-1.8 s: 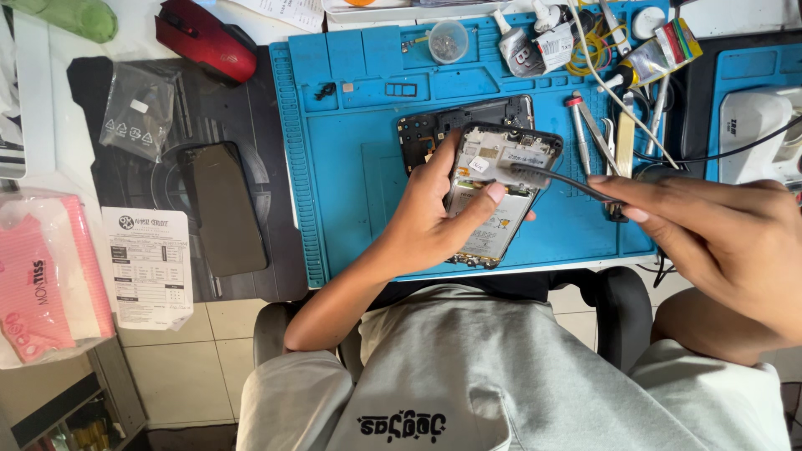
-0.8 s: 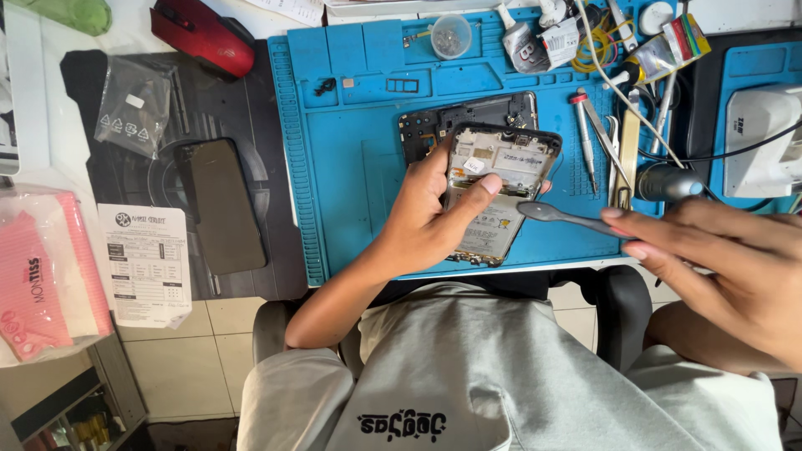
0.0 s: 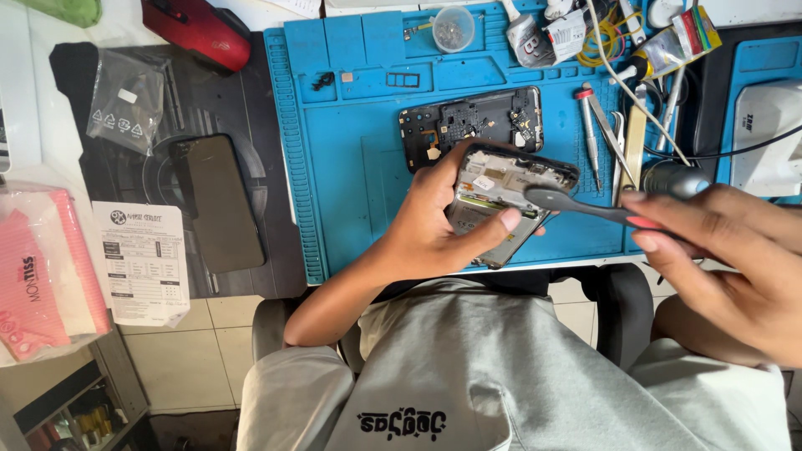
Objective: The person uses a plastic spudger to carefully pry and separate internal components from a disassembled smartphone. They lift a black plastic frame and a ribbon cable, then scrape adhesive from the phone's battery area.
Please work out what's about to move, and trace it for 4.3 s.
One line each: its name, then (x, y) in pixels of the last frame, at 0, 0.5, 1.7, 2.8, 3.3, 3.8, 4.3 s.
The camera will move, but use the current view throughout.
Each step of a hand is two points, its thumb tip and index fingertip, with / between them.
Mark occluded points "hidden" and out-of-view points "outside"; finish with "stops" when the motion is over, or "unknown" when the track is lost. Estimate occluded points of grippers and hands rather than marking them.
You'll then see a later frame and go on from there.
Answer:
opened smartphone with exposed battery: (508, 200) (511, 195) (523, 205) (523, 226) (522, 235) (516, 209) (508, 203)
black and red toothbrush: (627, 218) (560, 230) (560, 272) (563, 290) (567, 293) (570, 285) (565, 278)
left hand: (509, 216)/(512, 162) (489, 219)/(503, 142) (515, 218)/(509, 162) (519, 243)/(524, 180) (534, 252)/(525, 186) (514, 225)/(502, 159) (506, 223)/(465, 141)
right hand: (629, 240)/(626, 193) (535, 222)/(549, 187) (540, 220)/(546, 204) (536, 234)/(547, 222) (536, 241)/(548, 231) (544, 218)/(542, 210) (532, 208)/(541, 204)

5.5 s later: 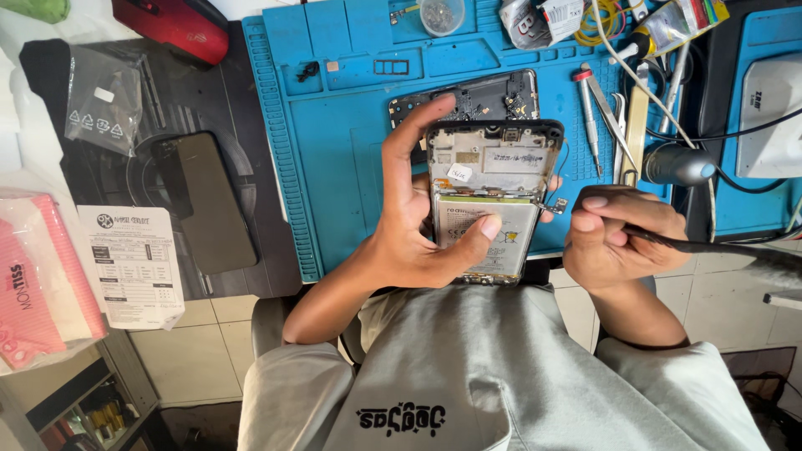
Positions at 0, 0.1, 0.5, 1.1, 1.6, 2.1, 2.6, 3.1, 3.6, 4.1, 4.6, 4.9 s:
opened smartphone with exposed battery: (491, 202) (491, 202) (490, 203) (494, 197) (454, 162) (449, 162) (449, 159) (366, 120) (337, 138) (363, 149) (419, 150) (419, 159)
black and red toothbrush: (689, 247) (689, 246) (686, 236) (679, 201) (537, 192) (571, 177) (591, 213) (580, 97) (578, 142) (575, 152) stops
left hand: (491, 219)/(437, 113) (491, 218)/(436, 114) (492, 222)/(440, 116) (497, 219)/(443, 134) (477, 185)/(408, 109) (471, 179)/(403, 99) (469, 171)/(403, 102) (268, 108)/(336, 49) (228, 160)/(301, 85) (252, 176)/(343, 81) (311, 160)/(425, 88) (292, 182)/(422, 79)
right hand: (581, 217)/(601, 205) (581, 217)/(600, 205) (574, 216)/(595, 201) (567, 216)/(579, 195) (531, 183)/(542, 155) (568, 172)/(586, 146) (531, 182)/(547, 174) (583, 117)/(587, 113) (563, 174)/(588, 128) outside outside outside

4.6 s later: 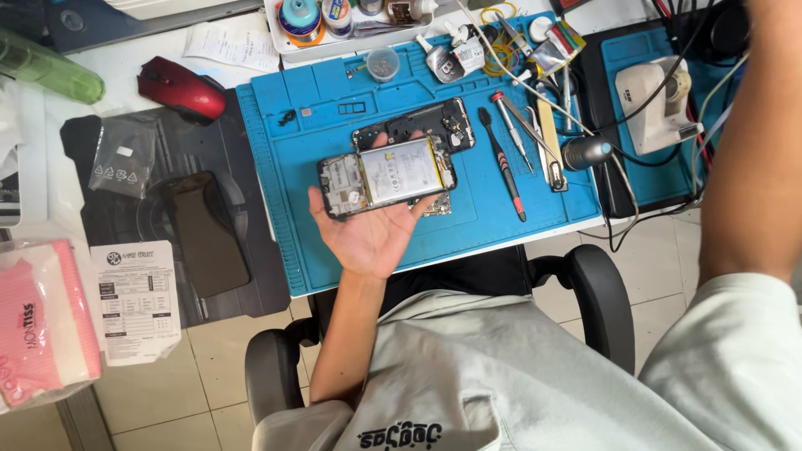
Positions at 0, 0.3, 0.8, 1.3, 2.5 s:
opened smartphone with exposed battery: (386, 175) (385, 172) (392, 164) (396, 165) (403, 153)
left hand: (304, 188)/(385, 133) (292, 194)/(380, 120) (331, 186)/(391, 115) (344, 183)/(398, 115) (320, 192)/(396, 103)
right hand: (640, 7)/(638, 4) (559, 42)/(558, 39) (500, 76)/(499, 72) (545, 79)/(545, 74) (457, 177)/(452, 167)

